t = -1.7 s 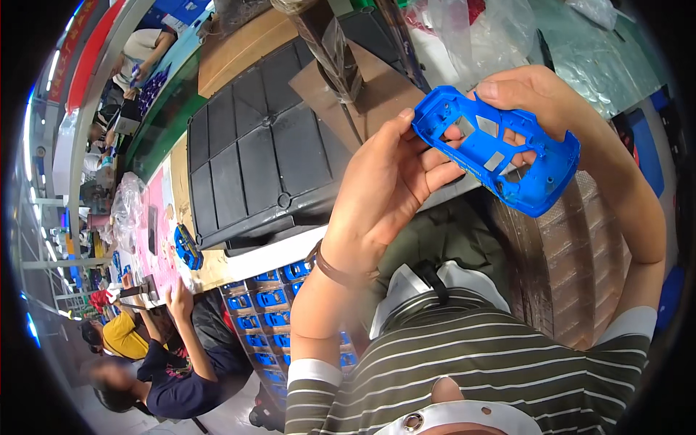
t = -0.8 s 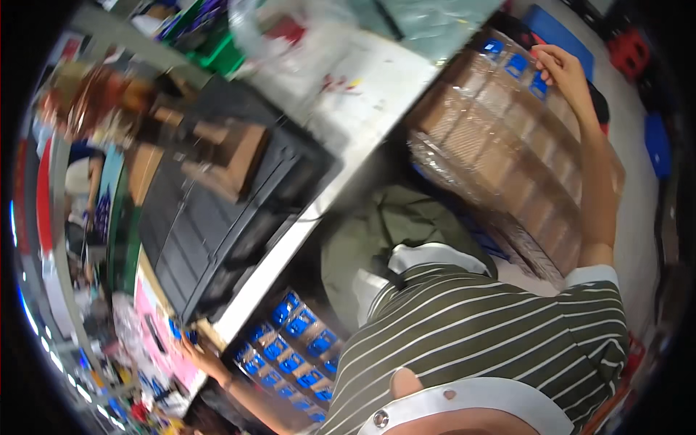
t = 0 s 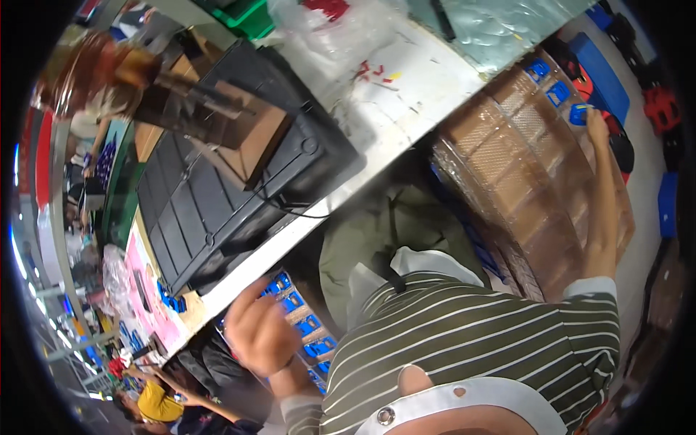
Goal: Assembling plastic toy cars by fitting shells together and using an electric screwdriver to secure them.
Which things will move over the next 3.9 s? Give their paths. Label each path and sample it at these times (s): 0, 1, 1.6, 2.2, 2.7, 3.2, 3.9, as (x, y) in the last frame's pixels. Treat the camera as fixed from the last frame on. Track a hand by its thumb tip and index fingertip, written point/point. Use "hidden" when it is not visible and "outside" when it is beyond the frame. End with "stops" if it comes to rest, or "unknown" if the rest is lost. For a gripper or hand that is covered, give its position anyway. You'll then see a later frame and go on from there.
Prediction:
blue toy car shell: (580, 114) (359, 206) (364, 205) (369, 210) (374, 215) (348, 208) (359, 197)
small red plastic piece: hidden hidden (371, 192) (365, 200) (367, 208) hidden hidden
left hand: (279, 315)/(268, 304) (371, 217)/(338, 182) (384, 212)/(333, 190) (392, 218)/(338, 198) (394, 221)/(343, 201) (357, 219)/(326, 200) (259, 166)/(301, 147)
right hand: (585, 106)/(590, 111) (391, 78)/(394, 70) (375, 176)/(374, 182) (370, 195)/(368, 191) (368, 202)/(373, 197) (369, 216)/(339, 168) (343, 170)/(338, 160)

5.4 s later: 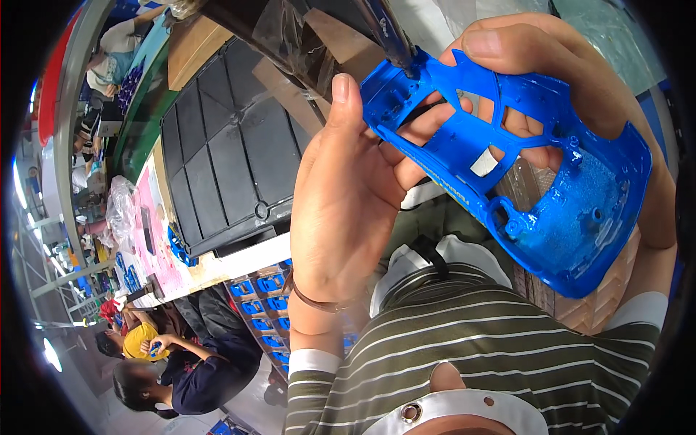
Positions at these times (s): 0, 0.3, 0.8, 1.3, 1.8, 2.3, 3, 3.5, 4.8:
blue toy car shell: (506, 163) (505, 160) (508, 158) (509, 160) (508, 157) (509, 155) (503, 145) (499, 143) (492, 186)
left hand: (334, 81)/(426, 95) (333, 78)/(419, 90) (332, 77)/(412, 80) (333, 81)/(424, 93) (335, 80)/(424, 89) (337, 79)/(427, 90) (327, 65)/(412, 72) (340, 69)/(427, 77) (381, 124)/(442, 138)
right hand: (508, 133)/(473, 58) (487, 43)/(465, 76) (476, 32)/(456, 86) (477, 35)/(464, 91) (484, 50)/(454, 79) (474, 40)/(455, 83) (470, 27)/(450, 73) (477, 39)/(446, 71) (499, 147)/(470, 113)

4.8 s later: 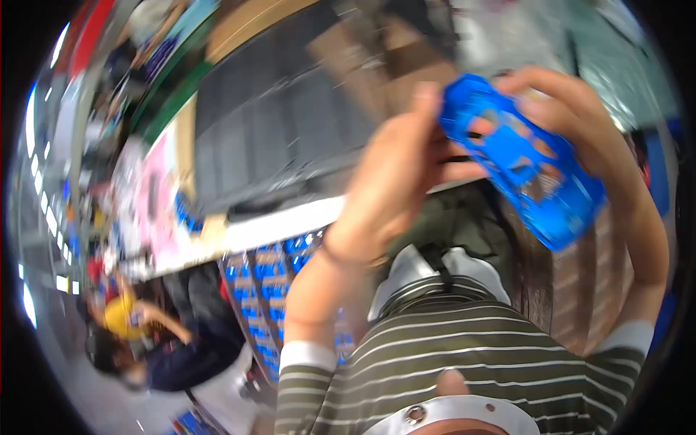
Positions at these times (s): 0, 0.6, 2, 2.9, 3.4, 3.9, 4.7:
blue toy car shell: (520, 161) (153, 257) (178, 213) stops
blue toy car shell: hidden hidden hidden (496, 235) (416, 250) (431, 238) (501, 190)
left hand: (439, 91)/(481, 118) (171, 258)/(156, 252) (506, 287)/(506, 267) (495, 221)/(496, 201) (429, 222)/(433, 197) (453, 227)/(443, 201) (528, 204)/(508, 165)
right hand: (529, 122)/(505, 102) (596, 189)/(583, 156) (588, 152)/(587, 134) (534, 119)/(526, 104) unknown

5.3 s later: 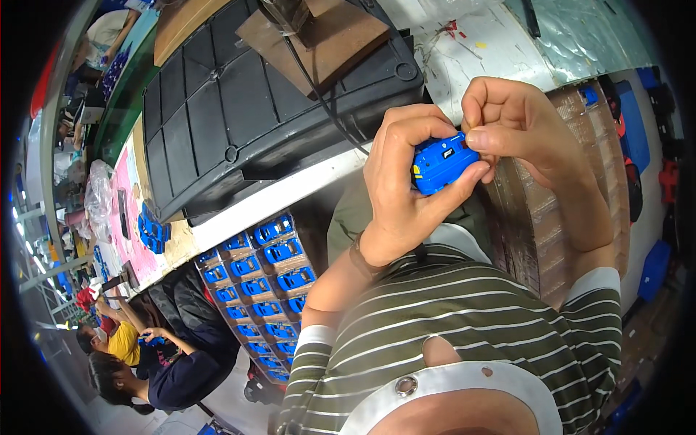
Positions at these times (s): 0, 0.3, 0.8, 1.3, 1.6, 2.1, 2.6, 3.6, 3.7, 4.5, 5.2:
blue toy car shell: (444, 163) (440, 168) (423, 143) (443, 66) (446, 61) (450, 58) (448, 48) (451, 45) stops
left hand: (480, 165)/(446, 128) (482, 176)/(443, 127) (385, 93)/(401, 83) (318, 29)/(379, 36) (304, 22)/(371, 31) (305, 16)/(378, 25) (295, 17)/(358, 12) (296, 20)/(361, 13) (296, 20)/(360, 14) (304, 20)/(378, 24) (301, 18)/(380, 20)
right hand: (473, 137)/(471, 136) (467, 142)/(466, 136) (445, 157)/(427, 101) (426, 7)/(427, 43) outside/(432, 29) outside/(435, 13) (480, 19)/outside (482, 35)/outside (481, 39)/outside (463, 39)/outside (468, 28)/outside

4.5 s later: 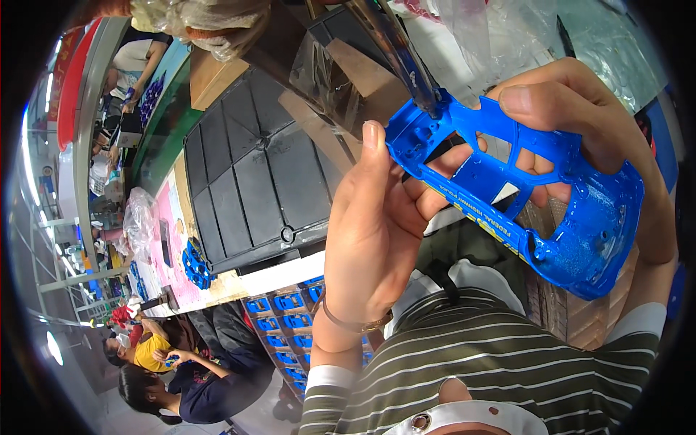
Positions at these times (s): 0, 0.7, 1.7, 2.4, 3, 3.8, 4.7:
blue toy car shell: (513, 188) (518, 191) (525, 229) (464, 312) (451, 316) (188, 295) (190, 289)
blue toy car shell: (624, 139) (624, 139) (624, 139) (624, 139) (624, 139) hidden (622, 125)
left hand: (361, 129)/(437, 125) (358, 127)/(440, 124) (437, 186)/(475, 187) (410, 298)/(435, 281) (410, 296)/(437, 283) (192, 302)/(181, 298) (198, 324)/(192, 316)
right hand: (526, 187)/(503, 120) (533, 177)/(508, 125) (538, 216)/(526, 214) (442, 312)/(432, 282) (508, 240)/(481, 232) (536, 176)/(536, 169) (622, 131)/(630, 121)

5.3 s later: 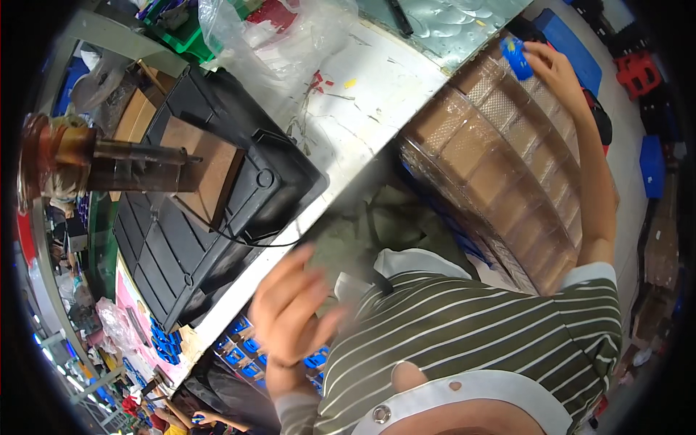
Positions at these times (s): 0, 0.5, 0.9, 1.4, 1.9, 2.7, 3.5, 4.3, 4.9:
blue toy car shell: (517, 59) (411, 266) (351, 241) (309, 273) (300, 274) (308, 267) (308, 298) (285, 302) (251, 323)
small red plastic piece: hidden hidden hidden hidden (329, 97) (282, 263) (275, 309) (254, 308) hidden
left hand: (359, 308)/(322, 281) (428, 307)/(401, 251) (371, 268)/(316, 236) (336, 290)/(291, 264) (318, 293)/(279, 265) (301, 266)/(273, 256) (298, 301)/(273, 311) (268, 304)/(252, 307) (228, 320)/(226, 313)
right hand: (527, 58)/(524, 50) (400, 245)/(382, 227) (359, 76)/(354, 65) (352, 76)/(346, 66) (331, 87)/(329, 94) (280, 257)/(286, 256) (266, 305)/(280, 305) (248, 303)/(255, 301) (224, 318)/(217, 315)

